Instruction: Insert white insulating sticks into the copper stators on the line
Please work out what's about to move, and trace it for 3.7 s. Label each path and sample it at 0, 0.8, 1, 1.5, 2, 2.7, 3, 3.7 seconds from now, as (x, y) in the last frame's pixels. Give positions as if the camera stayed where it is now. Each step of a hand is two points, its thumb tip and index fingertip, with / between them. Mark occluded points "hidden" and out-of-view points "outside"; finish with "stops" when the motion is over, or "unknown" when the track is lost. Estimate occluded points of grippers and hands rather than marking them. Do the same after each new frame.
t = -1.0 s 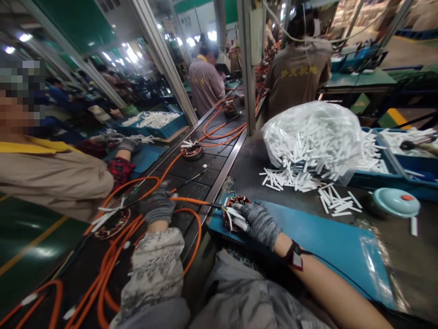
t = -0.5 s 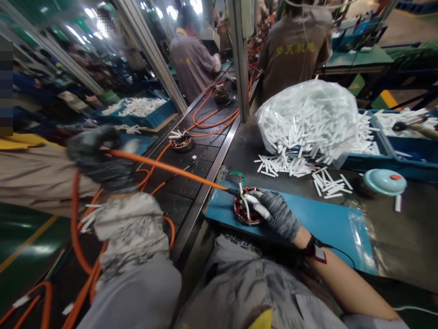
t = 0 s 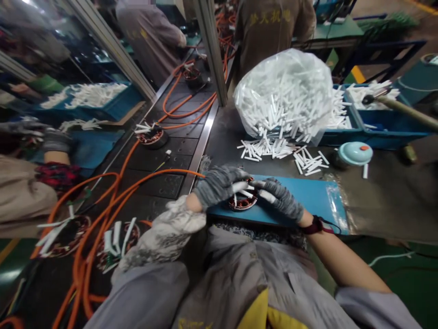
copper stator with white sleeves: (242, 194) (242, 194) (241, 193) (242, 193) (243, 192) (243, 191) (247, 191) (237, 176)
right hand: (261, 191)/(252, 183) (249, 190)/(245, 188) (245, 190)/(244, 189) (271, 197)/(266, 189) (249, 199)/(242, 193) (244, 194)/(246, 194) (254, 199)/(256, 178) (242, 201)/(250, 191)

